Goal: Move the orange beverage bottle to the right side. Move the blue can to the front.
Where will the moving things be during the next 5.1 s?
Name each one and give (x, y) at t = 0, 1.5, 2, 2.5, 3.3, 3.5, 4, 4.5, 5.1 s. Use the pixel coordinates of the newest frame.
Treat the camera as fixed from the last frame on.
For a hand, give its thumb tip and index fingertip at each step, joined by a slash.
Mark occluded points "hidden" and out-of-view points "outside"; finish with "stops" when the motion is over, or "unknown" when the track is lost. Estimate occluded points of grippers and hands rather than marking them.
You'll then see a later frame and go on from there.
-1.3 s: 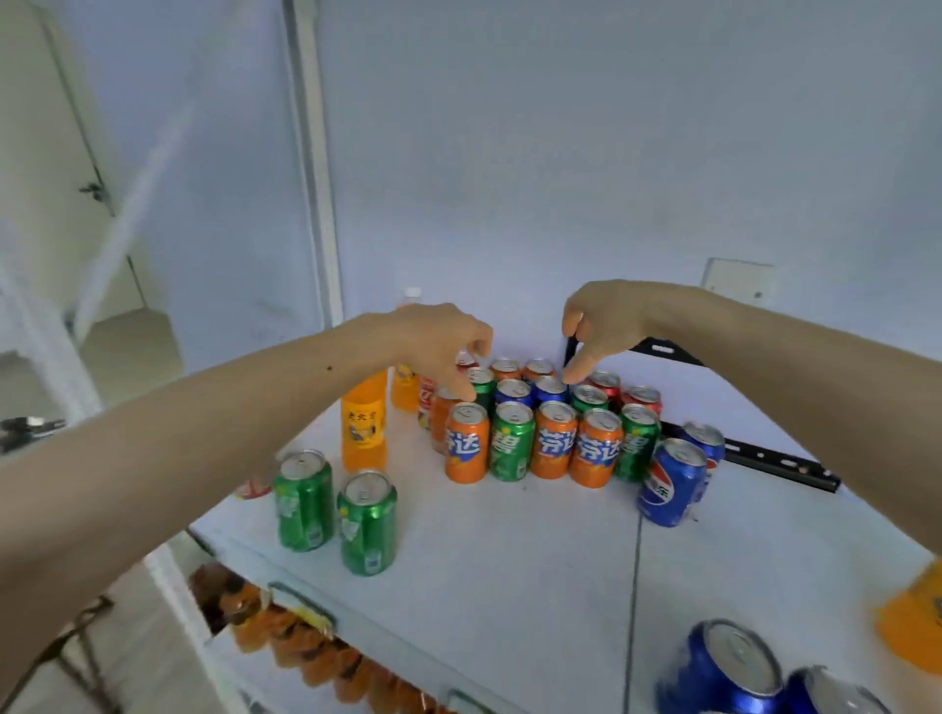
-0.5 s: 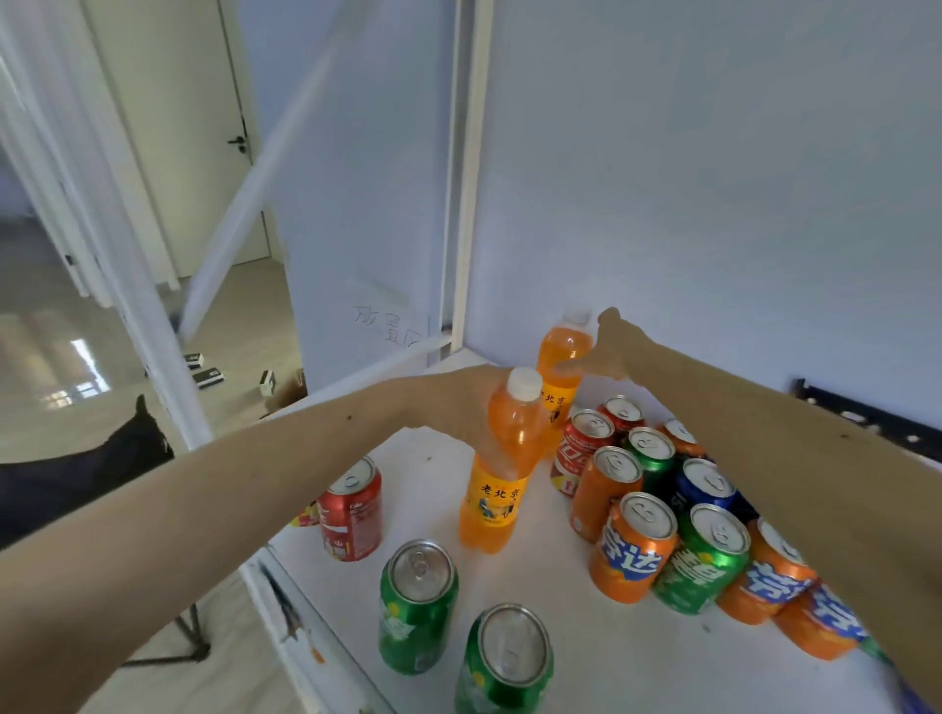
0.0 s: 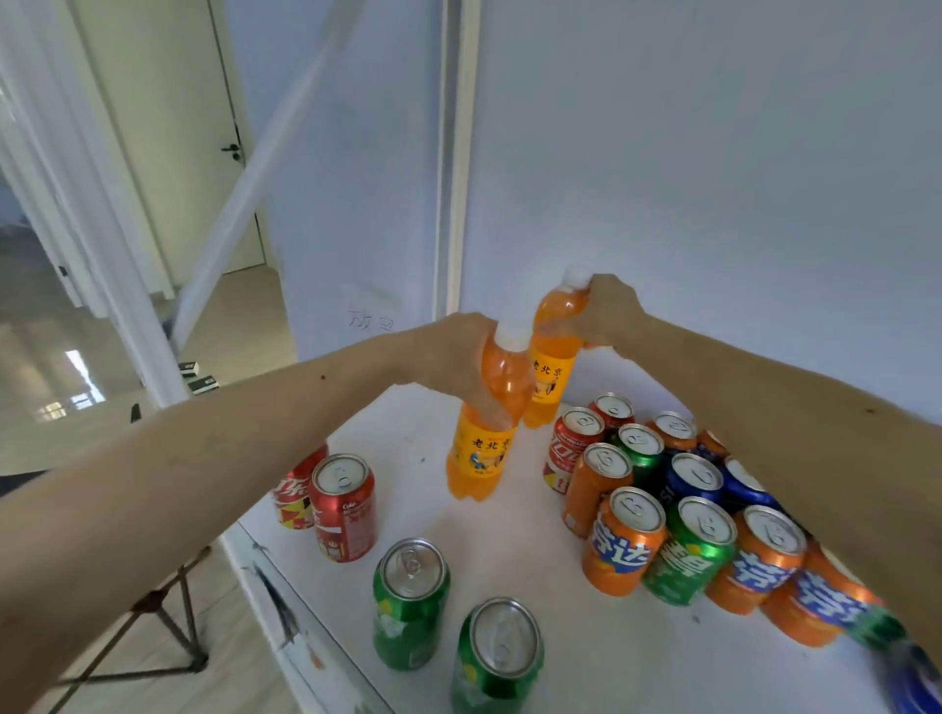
orange soda bottle: (489, 415) outside outside outside outside stops
orange soda bottle: (553, 353) outside outside outside outside stops
blue Pepsi can: (916, 683) (916, 683) (916, 683) (916, 683) (916, 683) (916, 683) outside outside outside
left hand: (506, 425)/(507, 377) outside outside outside outside outside outside outside outside
right hand: (534, 328)/(558, 310) outside outside outside outside outside outside outside outside

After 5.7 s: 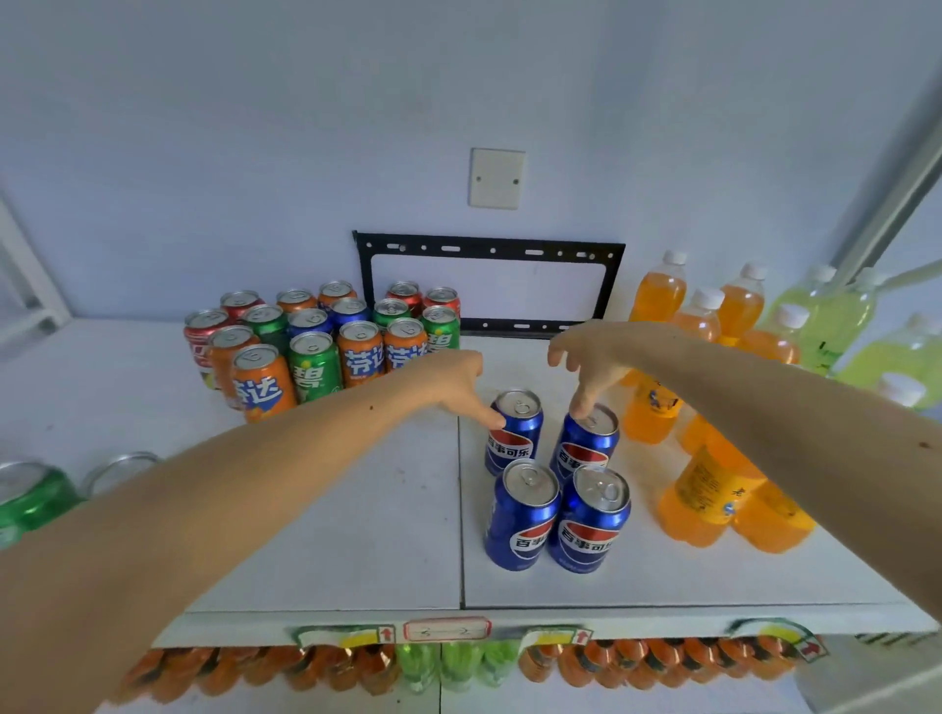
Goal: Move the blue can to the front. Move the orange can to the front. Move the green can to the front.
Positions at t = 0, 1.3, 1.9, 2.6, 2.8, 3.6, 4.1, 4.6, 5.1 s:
orange Fanta can: (361, 353) (364, 365) (327, 481) (314, 519) stops
orange Fanta can: (406, 345) (405, 360) (400, 477) (389, 522) (397, 526) stops
green Sprite can: (315, 367) (315, 367) (315, 367) (315, 367) (315, 367) (314, 380) (312, 377) (142, 341) (57, 428)
green Sprite can: (440, 328) (440, 328) (440, 328) (440, 328) (440, 328) (432, 344) (433, 347) (270, 362) (159, 423)
left hand: (505, 419)/(480, 370) (379, 373)/(359, 326) (333, 505)/(332, 443) (312, 543)/(326, 440) (276, 463)/(291, 372) (338, 374)/(316, 321) (329, 384)/(304, 354) (160, 345)/(160, 303) (96, 444)/(84, 408)
right hand: (573, 416)/(547, 358) (401, 366)/(408, 318) (379, 498)/(399, 436) (363, 546)/(382, 448) (374, 455)/(377, 382) (420, 358)/(442, 293) (411, 355)/(439, 323) (238, 371)/(280, 328) (145, 447)/(166, 381)

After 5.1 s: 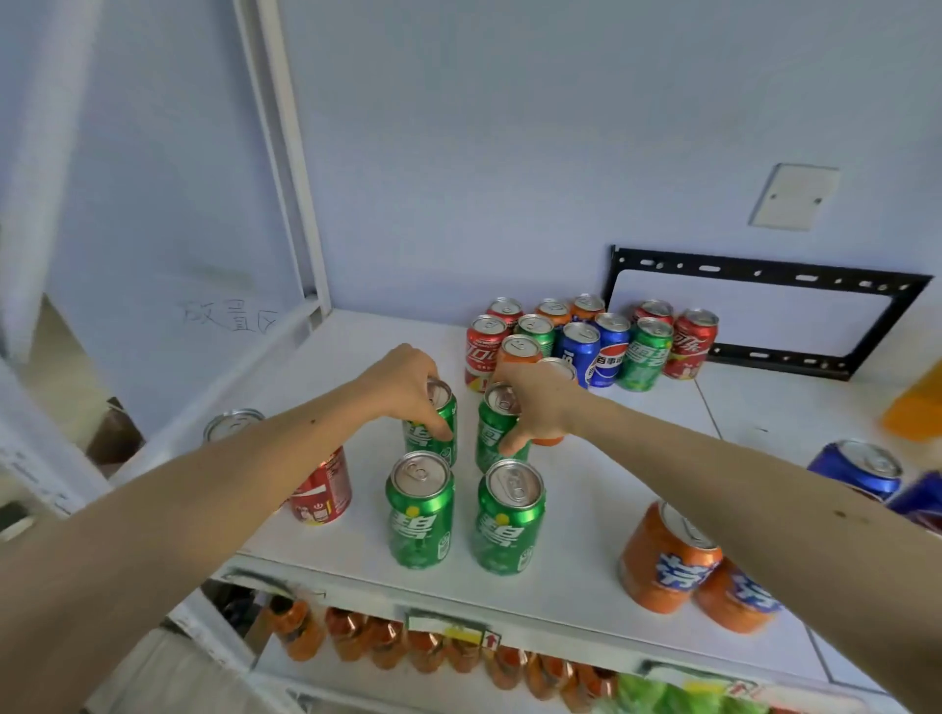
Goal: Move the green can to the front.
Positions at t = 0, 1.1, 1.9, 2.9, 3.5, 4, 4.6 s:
orange Fanta can: (518, 352) (516, 371) (600, 403) (652, 467) stops
orange Fanta can: (553, 397) (548, 402) (695, 434) (735, 486) stops
green Sprite can: (534, 333) (534, 333) (534, 333) (534, 333) (540, 355) (536, 358) (442, 304)
green Sprite can: (645, 355) (645, 355) (645, 355) (645, 355) (649, 354) (645, 359) (575, 301)
left hand: (456, 441)/(428, 404) (529, 370)/(527, 324) (623, 417)/(618, 350) (718, 453)/(677, 407) (560, 363)/(547, 311) (559, 365)/(541, 318) (466, 298)/(455, 258)
right hand: (497, 450)/(496, 388) (536, 411)/(556, 377) (692, 440)/(702, 392) (725, 480)/(744, 429) (652, 371)/(657, 310) (645, 361)/(665, 316) (577, 300)/(584, 278)

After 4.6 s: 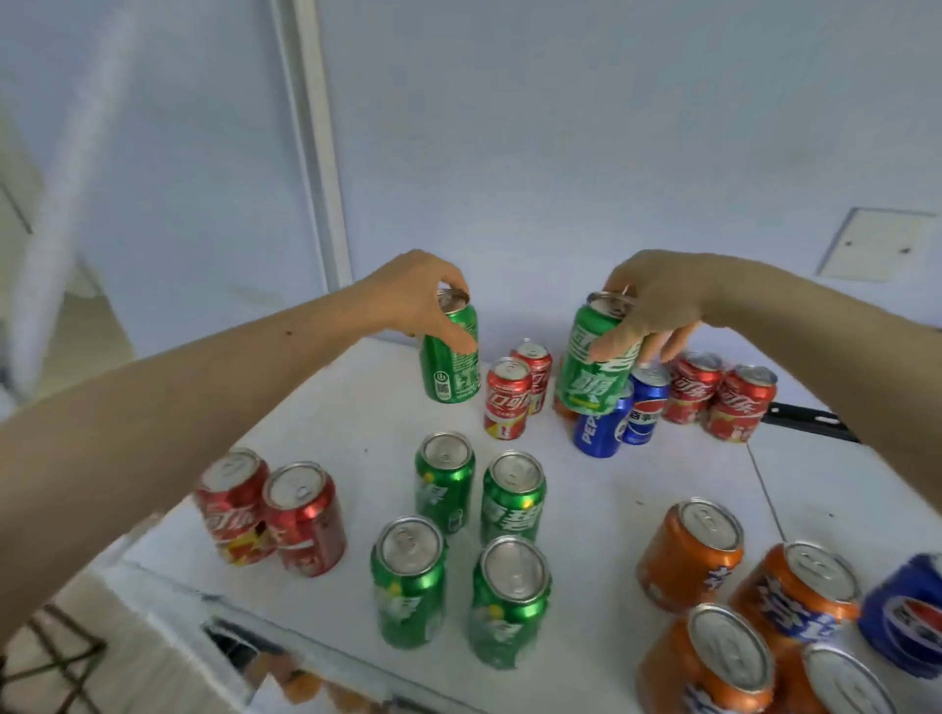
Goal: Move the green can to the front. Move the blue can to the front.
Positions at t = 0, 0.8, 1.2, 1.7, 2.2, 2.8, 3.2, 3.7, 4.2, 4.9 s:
green Sprite can: (449, 349) (364, 380) (450, 419) (478, 427) stops
green Sprite can: (596, 355) (448, 381) (524, 428) (537, 448) stops
red Coca-Cola can: (506, 399) (506, 399) (506, 399) (506, 399) (508, 385) (437, 349) (318, 377) (287, 422) (281, 433) (281, 433)
red Coca-Cola can: (531, 374) (531, 374) (531, 374) (531, 374) (527, 359) (511, 328) (400, 372) (347, 436) (343, 448) (343, 448)
left hand: (473, 345)/(467, 300) (392, 378)/(391, 338) (491, 418)/(467, 386) (501, 384)/(477, 367) (531, 404)/(528, 379) (462, 339)/(446, 321) (339, 367)/(330, 349) (295, 426)/(290, 393) (404, 350)/(405, 302) (617, 429)/(617, 380)
right hand: (594, 358)/(607, 330) (432, 387)/(468, 355) (507, 445)/(542, 415) (526, 406)/(555, 387) (542, 384)/(520, 342) (507, 332)/(510, 296) (380, 375)/(410, 344) (307, 452)/(348, 400) (434, 392)/(462, 346) (635, 409)/(632, 369)

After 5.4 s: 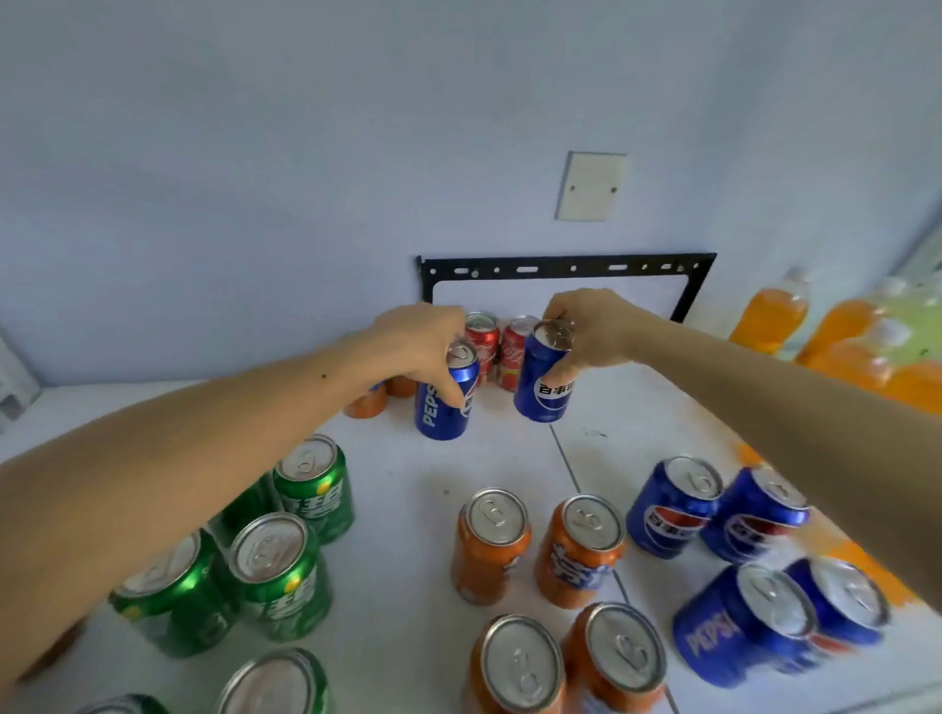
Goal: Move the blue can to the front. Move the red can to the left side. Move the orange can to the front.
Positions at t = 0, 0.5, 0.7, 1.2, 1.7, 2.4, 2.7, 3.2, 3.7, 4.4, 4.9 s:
blue Pepsi can: (445, 393) (624, 415) (648, 422) (638, 440) stops
blue Pepsi can: (546, 372) (730, 416) (741, 430) (738, 443) stops
red Coca-Cola can: (480, 346) (480, 346) (480, 346) (480, 346) (487, 352) (477, 360) (462, 369) (195, 350) outside outside outside
red Coca-Cola can: (515, 350) (515, 350) (515, 350) (515, 350) (527, 354) (523, 362) (529, 367) (342, 365) (74, 427) (53, 464) (53, 464)
orange Fanta can: (400, 386) (400, 386) (400, 386) (400, 386) (400, 386) (400, 386) (400, 386) (400, 386) (400, 386) (400, 386) (399, 356)
left hand: (464, 403)/(458, 342) (648, 428)/(632, 367) (673, 434)/(652, 376) (664, 429)/(654, 366) (510, 377)/(500, 303) (491, 373)/(472, 322) (479, 389)/(455, 331) (218, 373)/(171, 290) outside outside (334, 373)/(320, 308)
right hand: (541, 382)/(545, 327) (711, 420)/(705, 366) (722, 433)/(716, 384) (707, 420)/(703, 366) (546, 370)/(553, 309) (512, 370)/(526, 327) (521, 380)/(525, 328) (320, 389)/(317, 305) (24, 460)/(60, 373) (36, 478)/(65, 382) (394, 363)/(394, 297)

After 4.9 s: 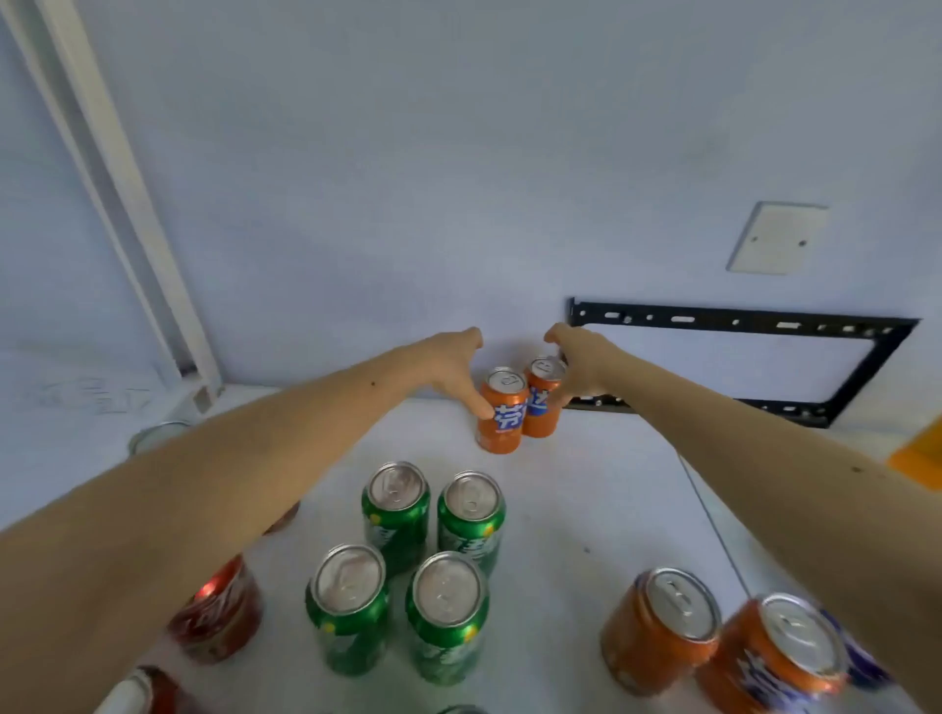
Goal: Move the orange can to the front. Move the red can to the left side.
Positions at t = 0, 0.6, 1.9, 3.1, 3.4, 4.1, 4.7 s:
orange Fanta can: (502, 409) (513, 414) (652, 516) (623, 552) stops
orange Fanta can: (543, 396) (566, 405) (748, 542) (742, 589) stops
red Coca-Cola can: hidden hidden hidden outside (86, 698) (119, 681) (108, 701)
red Coca-Cola can: hidden hidden hidden outside (193, 687) (208, 691) (200, 709)
left hand: (494, 409)/(478, 342) (528, 432)/(511, 381) (664, 519)/(644, 438) outside outside outside/(23, 676) outside/(0, 669)
right hand: (548, 405)/(548, 338) (572, 417)/(567, 367) (760, 548)/(728, 457) outside/(65, 713) outside/(114, 685) outside/(99, 688) outside/(98, 657)

